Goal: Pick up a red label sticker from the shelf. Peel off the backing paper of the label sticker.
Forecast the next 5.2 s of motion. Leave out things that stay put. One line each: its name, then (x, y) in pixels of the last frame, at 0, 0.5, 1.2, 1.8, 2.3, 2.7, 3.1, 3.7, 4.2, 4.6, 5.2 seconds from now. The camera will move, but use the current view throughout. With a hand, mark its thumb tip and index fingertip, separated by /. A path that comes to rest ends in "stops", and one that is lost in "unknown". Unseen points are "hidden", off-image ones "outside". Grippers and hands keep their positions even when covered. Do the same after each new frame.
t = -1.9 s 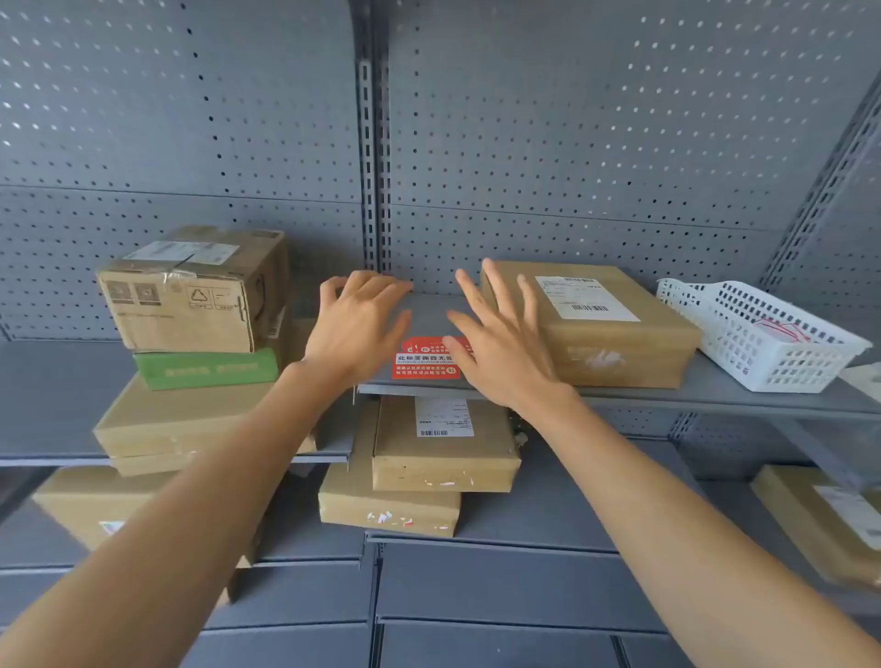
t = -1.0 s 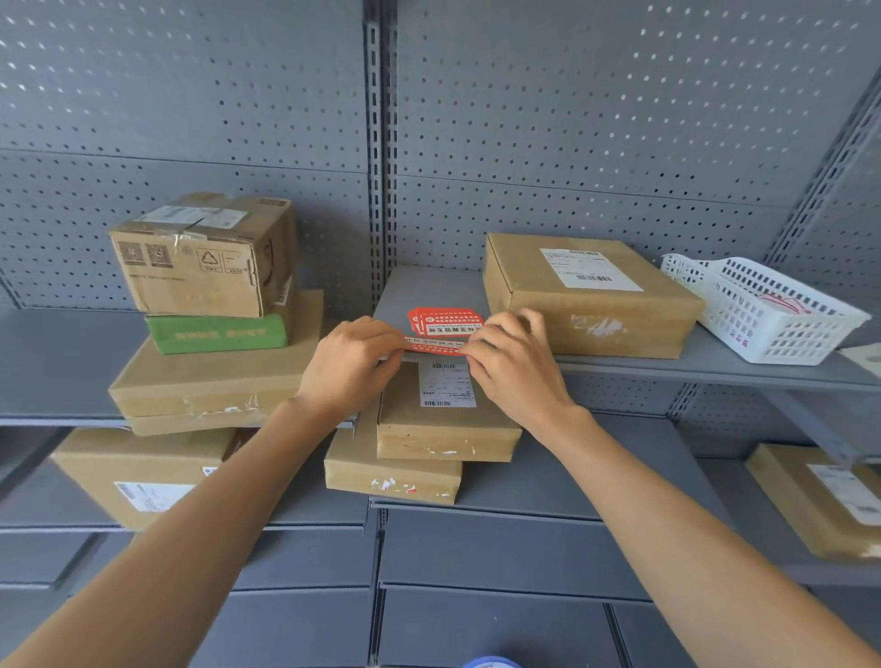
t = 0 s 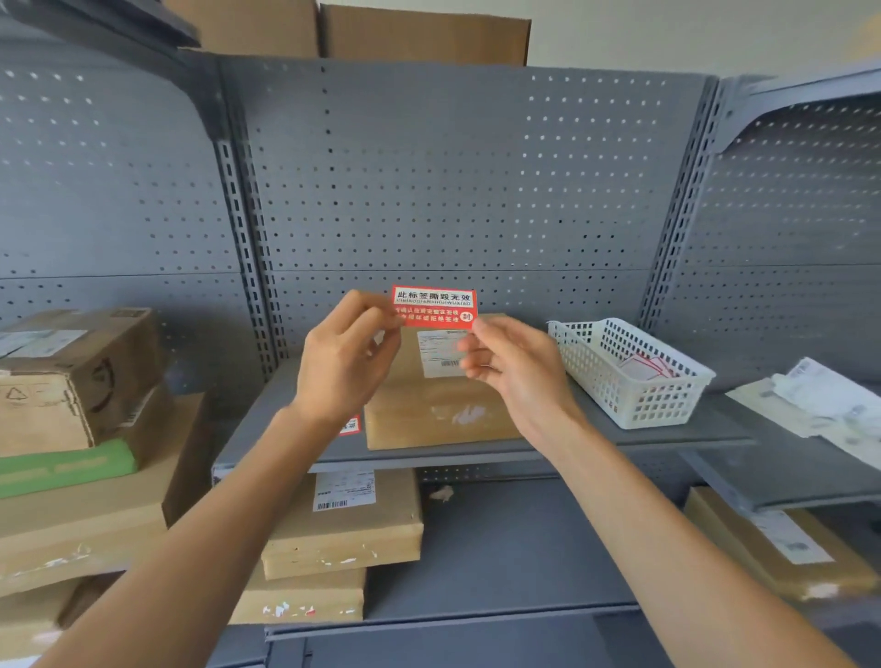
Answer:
red and white label sticker: (435, 307) (490, 292) (493, 281) (515, 292) (523, 307) (524, 305) (521, 317) (501, 301) (471, 264) (470, 255) (560, 276)
white red-edged backing paper: hidden hidden hidden hidden hidden hidden hidden (514, 291) (529, 278) (606, 287) (647, 358)
left hand: (390, 322)/(387, 324) (475, 298)/(484, 315) (482, 291)/(490, 306) (525, 297)/(519, 286) (524, 300)/(536, 299) (512, 301)/(524, 300) (520, 299)/(528, 308) (488, 293)/(499, 309) (428, 268)/(446, 273) (444, 257)/(459, 267) (529, 277)/(544, 286)
right hand: (476, 326)/(463, 333) (531, 318)/(518, 323) (538, 312)/(527, 316) (545, 302)/(533, 308) (542, 300)/(532, 308) (540, 302)/(528, 310) (537, 302)/(527, 313) (535, 311)/(534, 318) (575, 307)/(569, 307) (633, 309)/(623, 308) (679, 355)/(669, 366)

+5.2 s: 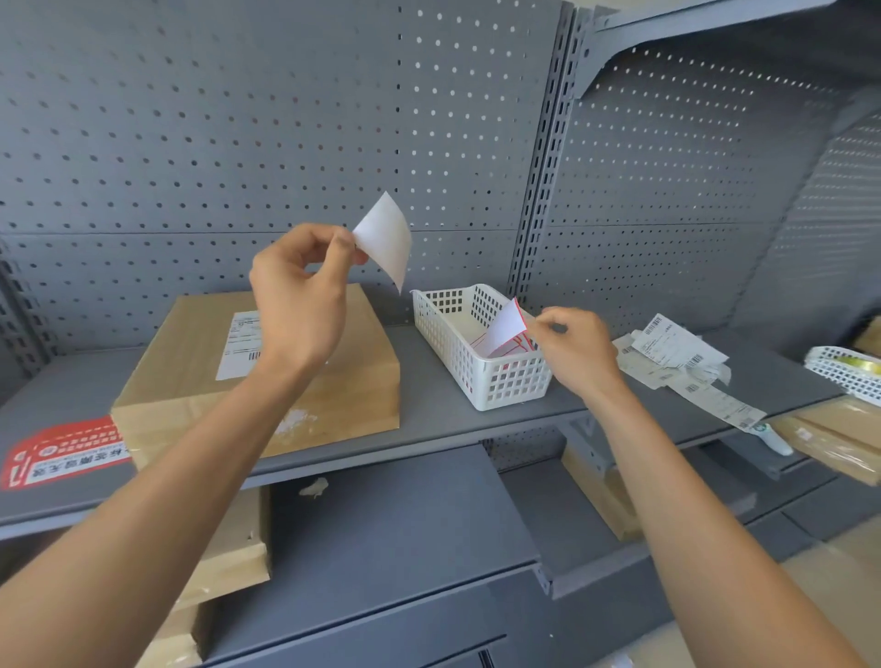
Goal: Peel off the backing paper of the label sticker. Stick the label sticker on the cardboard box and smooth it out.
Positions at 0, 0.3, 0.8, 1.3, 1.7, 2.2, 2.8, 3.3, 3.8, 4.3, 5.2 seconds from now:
red and white label sticker: (385, 238) (376, 246) (351, 283) (306, 272) (323, 301) (283, 343) (269, 441) (271, 433) (276, 427) (276, 419) (264, 414)
left hand: (340, 239)/(360, 251) (333, 246)/(354, 259) (322, 271)/(329, 284) (320, 288)/(318, 294) (259, 298)/(245, 301) (223, 344)/(226, 354) (217, 449)/(217, 462) (212, 434)/(216, 448) (221, 430)/(222, 445) (223, 423)/(221, 435) (214, 416)/(177, 403)
right hand: (532, 326)/(522, 339) (536, 316)/(526, 319) (367, 253)/(362, 273) (334, 277)/(330, 290) (379, 296)/(370, 303) (339, 339)/(330, 344) (319, 433)/(315, 441) (314, 424)/(315, 434) (319, 417)/(323, 430) (318, 407)/(322, 421) (319, 397)/(335, 393)

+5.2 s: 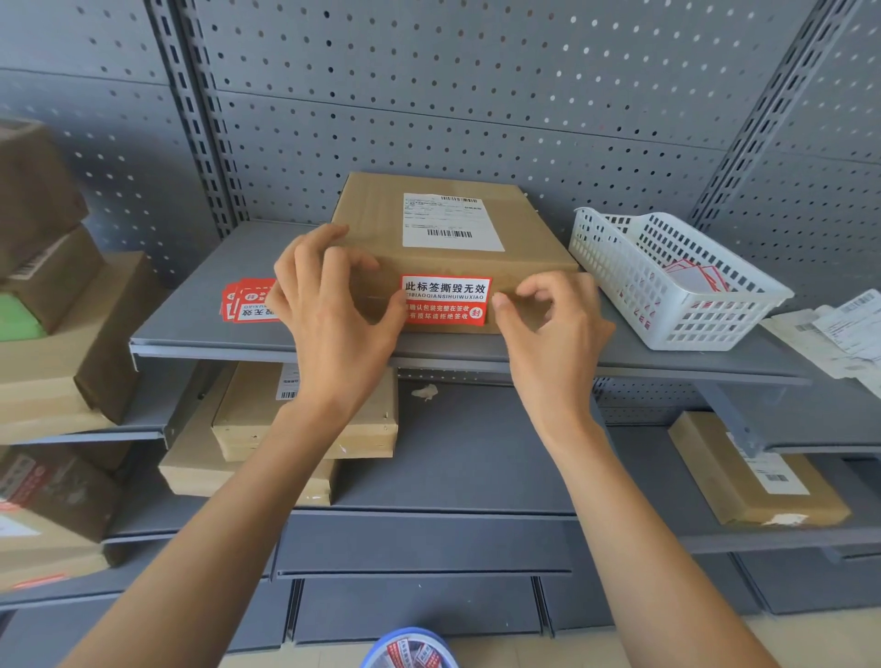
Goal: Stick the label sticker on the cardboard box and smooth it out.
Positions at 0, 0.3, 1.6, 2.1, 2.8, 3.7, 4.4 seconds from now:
red and white label sticker: (445, 300) (446, 301) (437, 212) (440, 203) (438, 172) (426, 169) (429, 178)
flat cardboard box with shipping label: (450, 248) (444, 249) (440, 207) (438, 197) (435, 167) (425, 164) (428, 173)
left hand: (400, 292)/(371, 272) (412, 277)/(386, 240) (406, 157)/(400, 126) (379, 151)/(393, 116) (398, 155)/(402, 91) (370, 166)/(395, 99) (376, 193)/(394, 110)
right hand: (498, 296)/(515, 294) (482, 279)/(527, 247) (471, 175)/(517, 172) (518, 163)/(523, 147) (495, 154)/(536, 100) (483, 170)/(519, 82) (469, 202)/(524, 88)

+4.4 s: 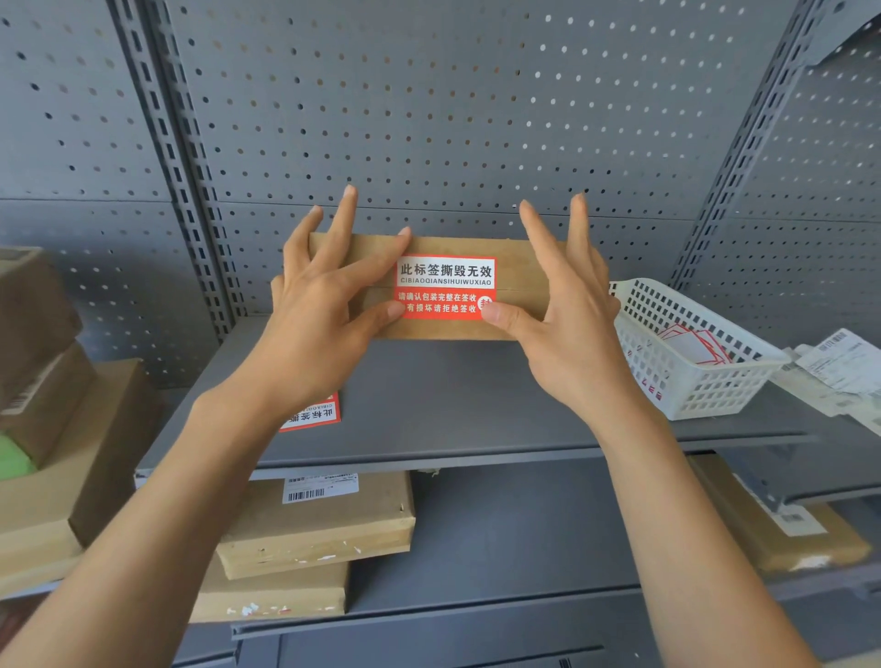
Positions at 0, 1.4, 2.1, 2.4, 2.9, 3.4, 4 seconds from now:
red and white label sticker: (445, 288) (442, 312) (446, 303) (445, 303) (436, 315) (432, 336) (422, 399)
flat cardboard box with shipping label: (446, 287) (441, 311) (445, 302) (445, 302) (439, 312) (432, 332) (422, 358)
left hand: (391, 302)/(406, 228) (426, 302)/(392, 236) (434, 316)/(402, 234) (415, 324)/(393, 231) (419, 342)/(383, 232) (362, 361)/(376, 268) (387, 420)/(376, 342)
right hand: (482, 304)/(525, 203) (453, 291)/(491, 243) (455, 310)/(506, 232) (473, 322)/(510, 230) (450, 346)/(503, 234) (488, 360)/(506, 261) (527, 412)/(490, 334)

